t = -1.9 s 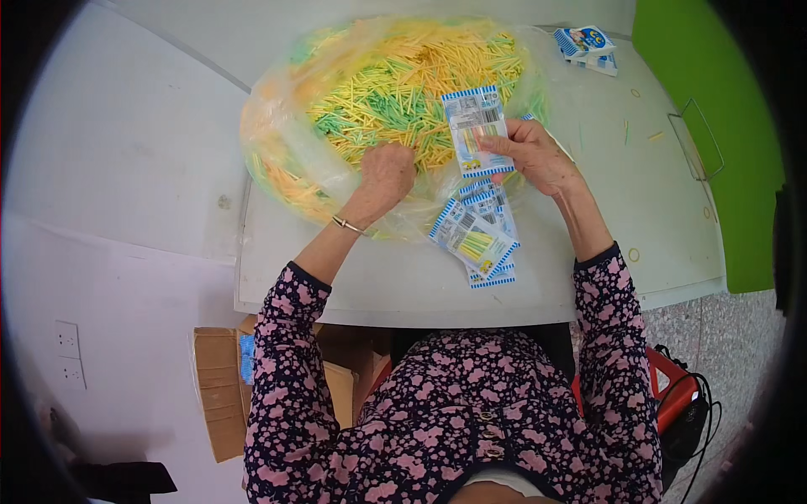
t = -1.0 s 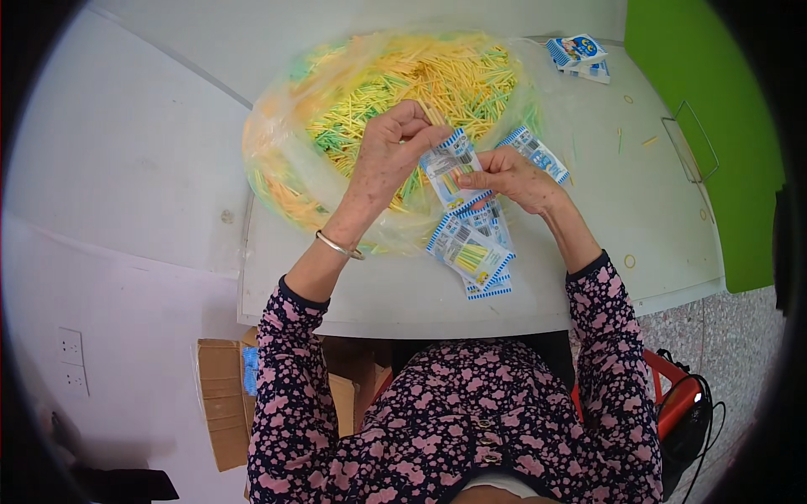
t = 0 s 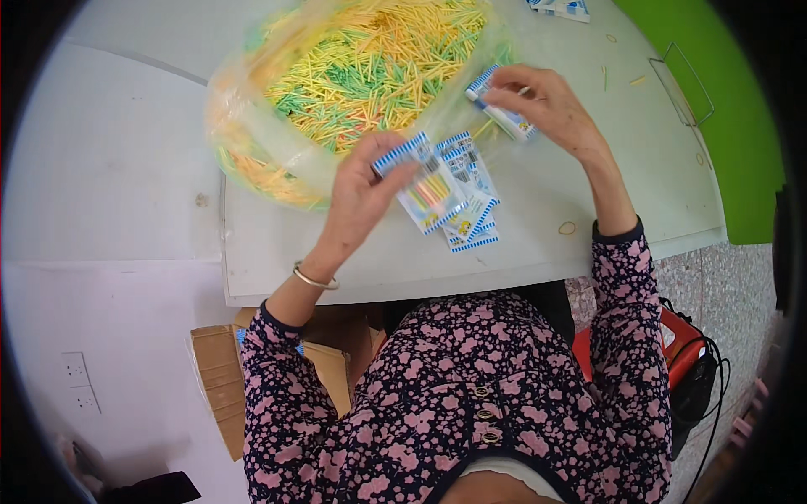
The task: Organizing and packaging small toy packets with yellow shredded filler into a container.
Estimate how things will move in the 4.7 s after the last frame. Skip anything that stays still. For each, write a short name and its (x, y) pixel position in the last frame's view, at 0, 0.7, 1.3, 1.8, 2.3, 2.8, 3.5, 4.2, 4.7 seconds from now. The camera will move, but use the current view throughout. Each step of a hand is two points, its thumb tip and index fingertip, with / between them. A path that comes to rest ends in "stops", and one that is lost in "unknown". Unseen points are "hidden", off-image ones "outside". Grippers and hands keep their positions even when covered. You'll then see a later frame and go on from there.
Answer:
blue and white packet: (421, 184) (428, 216) stops
blue and white packet: (504, 105) (504, 105) (508, 92) (446, 115) (450, 89) (451, 86) (459, 82) (462, 78) (404, 30)
left hand: (413, 166)/(404, 142) (464, 90)/(456, 73) (486, 85)/(477, 80) (439, 107)/(434, 101) (329, 114)/(335, 82) (348, 101)/(350, 94) (352, 110)/(354, 80) (355, 86)/(354, 74) (346, 51)/(356, 52)
right hand: (490, 108)/(492, 88) (530, 97)/(535, 95) (510, 98)/(511, 89) (465, 112)/(478, 117) (478, 92)/(485, 102) (482, 91)/(489, 106) (482, 88)/(491, 104) (484, 85)/(491, 101) (422, 37)/(414, 37)

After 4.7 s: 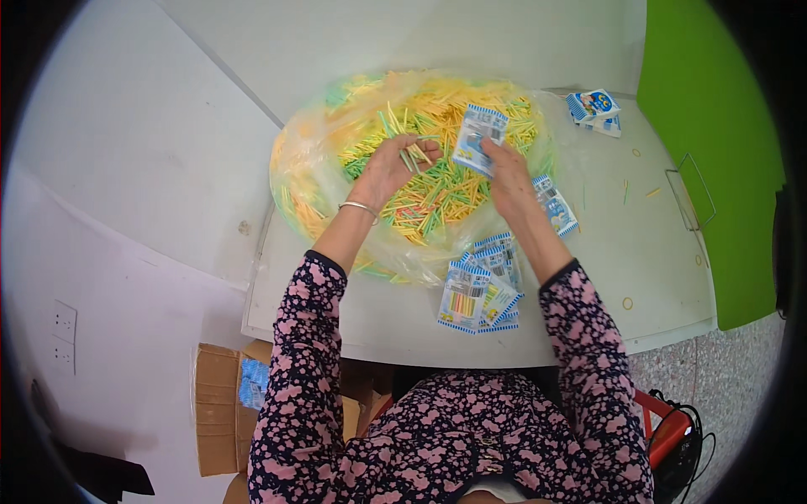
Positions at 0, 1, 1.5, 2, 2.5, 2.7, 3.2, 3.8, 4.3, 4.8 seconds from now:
blue and white packet: (480, 139) (469, 131) (474, 182) (473, 189) (476, 200) (476, 190) (472, 188) (463, 273) (458, 292) (458, 292)
blue and white packet: hidden hidden hidden hidden hidden hidden hidden (541, 206) (549, 190) (523, 195)
small bunch of colored sticks: (411, 152) (423, 160) (403, 127) (429, 144) (446, 160) (455, 152) hidden hidden hidden hidden
left hand: (414, 135)/(422, 138) (411, 135)/(416, 136) (397, 106)/(402, 108) (427, 125)/(450, 139) (460, 159)/(472, 158) (470, 170)/(458, 141) (473, 176)/(466, 156) (464, 265)/(463, 246) (461, 251)/(463, 229) (518, 185)/(515, 178)
right hand: (481, 139)/(474, 137) (477, 131)/(473, 126) (480, 180)/(476, 187) (480, 186)/(475, 194) (481, 198)/(476, 205) (485, 188)/(475, 190) (479, 196)/(470, 193) (546, 188)/(560, 176) (557, 185)/(568, 180) (531, 198)/(534, 194)

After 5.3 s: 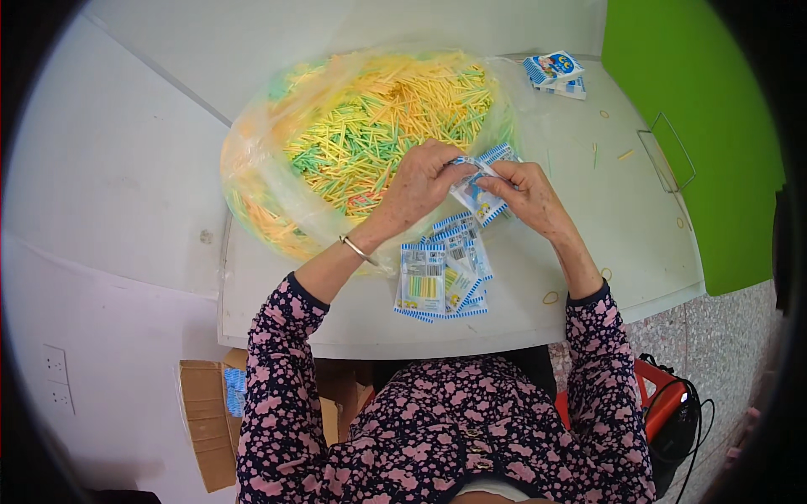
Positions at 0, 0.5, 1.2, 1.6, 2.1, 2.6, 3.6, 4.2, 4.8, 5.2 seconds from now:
blue and white packet: (480, 190) (548, 137) (547, 137) (519, 147) (487, 167) (487, 173) (488, 182) (478, 170) (493, 163) (496, 156)
small bunch of colored sticks: hidden hidden hidden (434, 79) (443, 103) (448, 112) (444, 117) hidden hidden hidden
left hand: (466, 172)/(466, 164) (483, 102)/(473, 93) (465, 105)/(462, 101) (443, 79)/(444, 88) (450, 86)/(464, 105) (456, 95)/(474, 110) (458, 126)/(476, 131) (472, 156)/(471, 133) (455, 141)/(451, 123) (405, 184)/(407, 161)
right hand: (483, 184)/(486, 185) (555, 140)/(556, 155) (553, 141)/(551, 154) (527, 152)/(519, 157) (498, 170)/(487, 177) (497, 176)/(487, 184) (495, 179)/(482, 186) (490, 177)/(477, 174) (495, 175)/(485, 173) (499, 167)/(487, 160)

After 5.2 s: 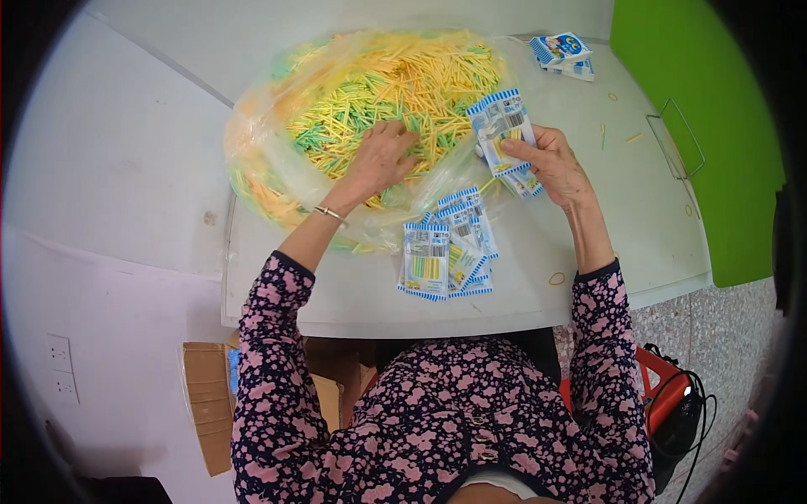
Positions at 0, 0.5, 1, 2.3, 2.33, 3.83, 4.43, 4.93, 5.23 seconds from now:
blue and white packet: (503, 132) (492, 141) (479, 159) (470, 171) (470, 171) (471, 160) (448, 169) (440, 208) (405, 264)
small bunch of colored sticks: hidden hidden (397, 123) (429, 108) (430, 108) hidden hidden hidden hidden
left hand: (411, 161)/(413, 139) (410, 137)/(401, 134) (404, 114)/(408, 119) (454, 117)/(462, 120) (453, 118)/(462, 119) (463, 129)/(464, 122) (454, 161)/(438, 131) (446, 204)/(430, 168) (413, 259)/(398, 233)
right hand: (506, 143)/(494, 137) (499, 148)/(488, 140) (485, 165)/(477, 160) (475, 175)/(464, 172) (475, 176)/(464, 171) (471, 165)/(460, 155) (462, 180)/(449, 172) (453, 221)/(442, 218) (484, 233)/(495, 219)

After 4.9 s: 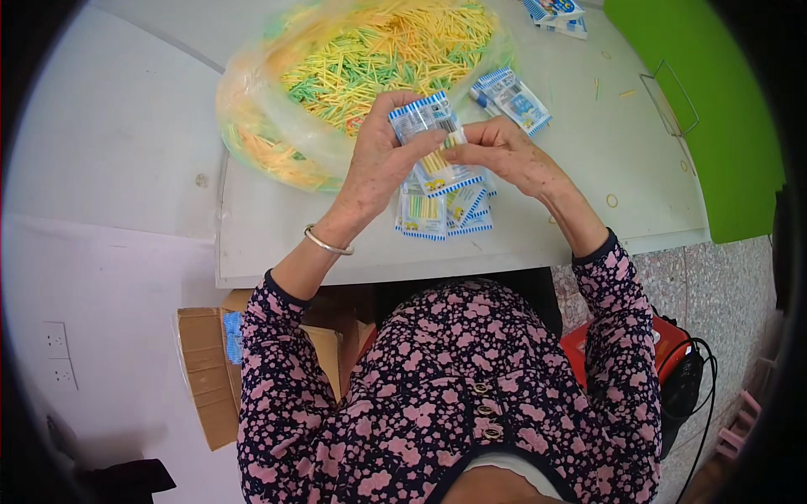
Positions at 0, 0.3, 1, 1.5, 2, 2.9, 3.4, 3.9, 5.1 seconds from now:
blue and white packet: (435, 144) (400, 206) (445, 213) (459, 199) hidden hidden hidden hidden hidden
blue and white packet: (514, 101) (514, 101) (514, 101) (514, 101) (514, 101) (514, 101) (514, 101) (514, 101) (472, 138)
stack of filled blue and white packets: (449, 209) (449, 209) (457, 189) (469, 172) (471, 180) (184, 320) (262, 371) hidden hidden
left hand: (442, 137)/(424, 106) (409, 200)/(392, 177) (445, 198)/(422, 178) (480, 194)/(464, 155) (474, 222)/(449, 155) (214, 321)/(198, 313) (275, 366)/(257, 367) (274, 374)/(242, 374) (447, 131)/(433, 104)
right hand: (448, 155)/(437, 156) (479, 173)/(490, 161) (455, 191)/(481, 171) (482, 169)/(480, 140) (469, 232)/(480, 155) (531, 144)/(538, 102) (539, 123)/(543, 103) (548, 115)/(560, 93) (476, 132)/(484, 128)

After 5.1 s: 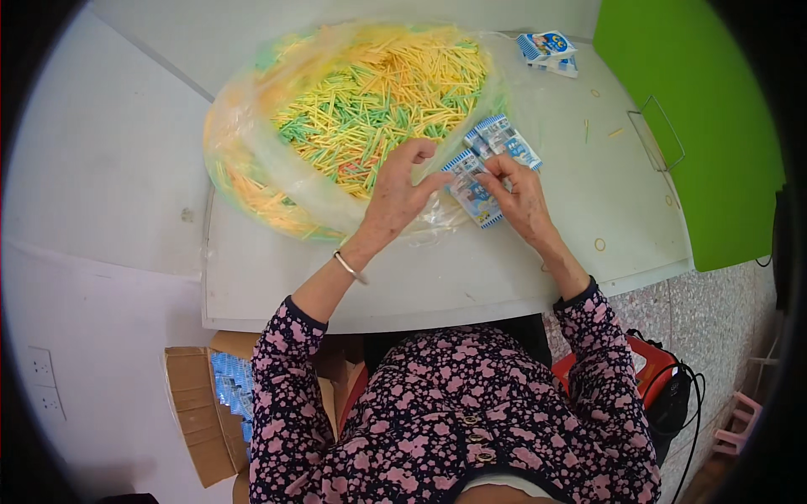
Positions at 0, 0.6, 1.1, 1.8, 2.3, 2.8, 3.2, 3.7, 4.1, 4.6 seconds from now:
blue and white packet: (477, 188) (467, 208) (468, 187) (473, 179) (449, 98) (362, 90) (414, 91) (418, 155) (419, 160) (416, 153)
small bunch of colored sticks: hidden hidden hidden hidden (366, 130) (385, 153) (371, 146) (353, 102) (367, 108) hidden
left hand: (452, 180)/(438, 151) (451, 187)/(450, 181) (358, 141)/(364, 119) (354, 144)/(355, 134) (366, 144)/(371, 130) (392, 127)/(407, 138) (375, 115)/(388, 129) (354, 76)/(376, 91) (371, 88)/(395, 108) (374, 110)/(398, 115)
right hand: (481, 181)/(488, 177) (467, 197)/(468, 194) (479, 184)/(482, 191) (484, 175)/(483, 185) (459, 98)/(451, 105) (371, 88)/(366, 96) (425, 89)/(421, 94) (426, 149)/(427, 162) (427, 155)/(422, 163) (427, 146)/(418, 149)

